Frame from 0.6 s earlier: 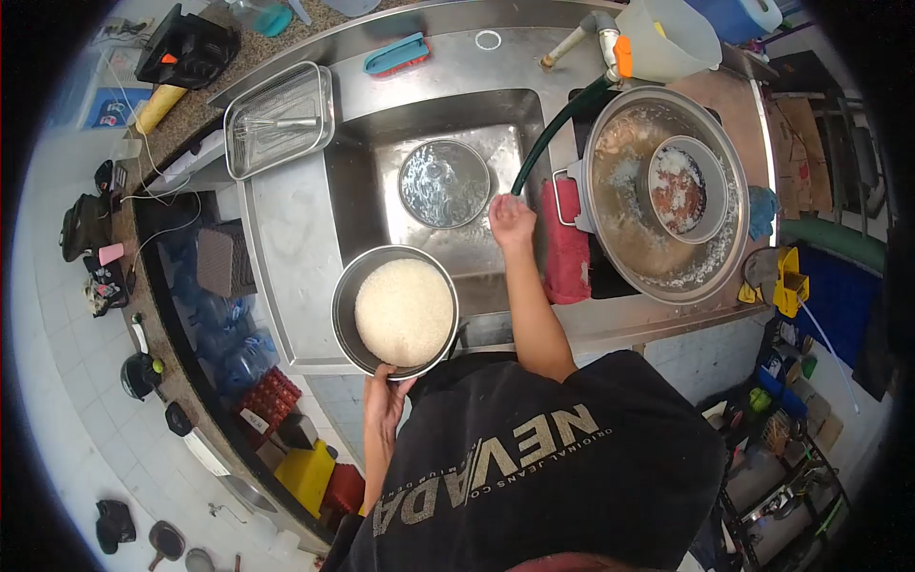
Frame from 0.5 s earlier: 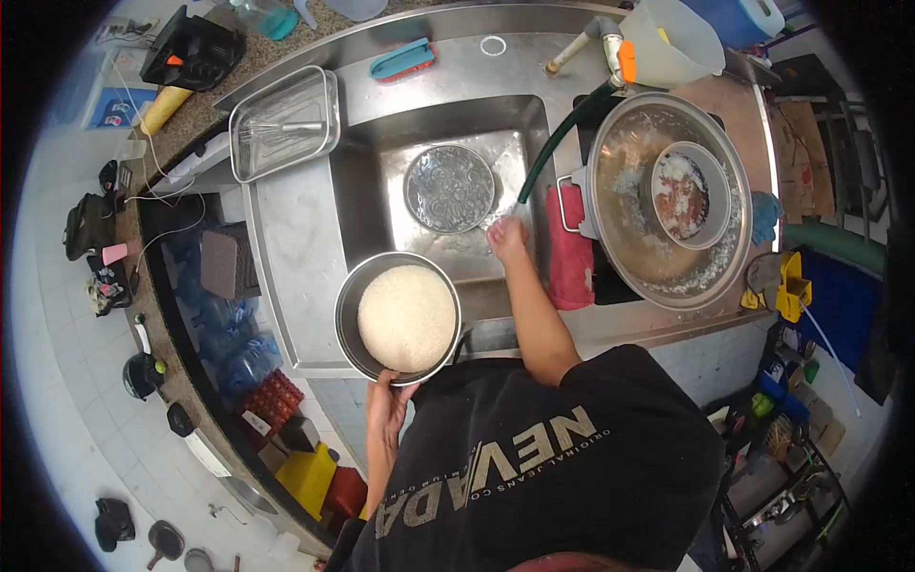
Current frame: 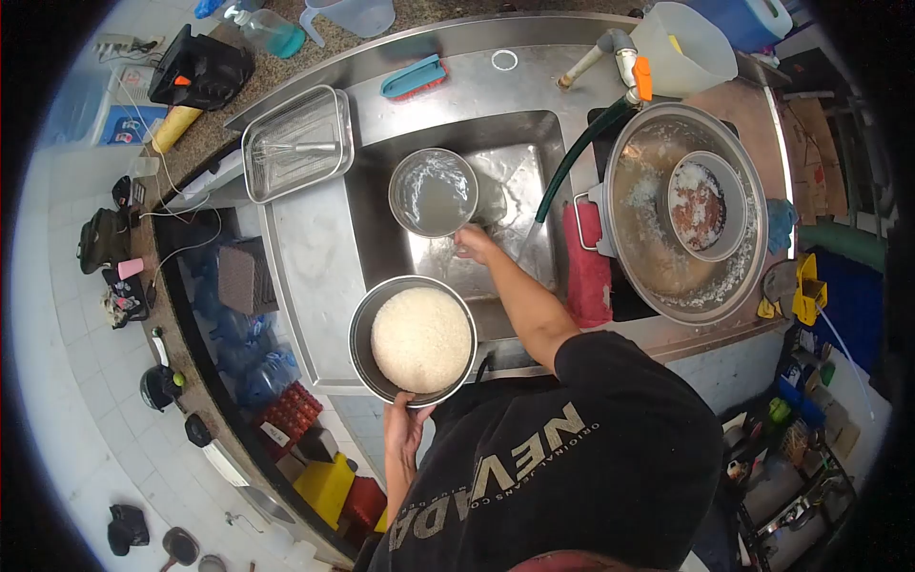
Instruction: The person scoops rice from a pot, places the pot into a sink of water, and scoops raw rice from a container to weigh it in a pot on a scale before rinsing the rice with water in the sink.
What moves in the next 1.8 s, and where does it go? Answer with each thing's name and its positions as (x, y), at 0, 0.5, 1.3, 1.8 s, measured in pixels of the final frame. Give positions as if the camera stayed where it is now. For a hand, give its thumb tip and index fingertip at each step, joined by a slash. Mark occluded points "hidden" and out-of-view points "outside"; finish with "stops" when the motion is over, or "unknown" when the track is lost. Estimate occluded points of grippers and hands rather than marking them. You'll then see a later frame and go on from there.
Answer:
metal pot of raw white rice: (413, 340) (442, 328) (500, 274) (507, 263)
left hand: (411, 395)/(409, 380) (429, 380)/(435, 370) (470, 293)/(465, 273) (482, 273)/(478, 262)
right hand: (455, 237)/(453, 235) (523, 255)/(515, 257) (541, 209)/(535, 199) (533, 261)/(532, 249)

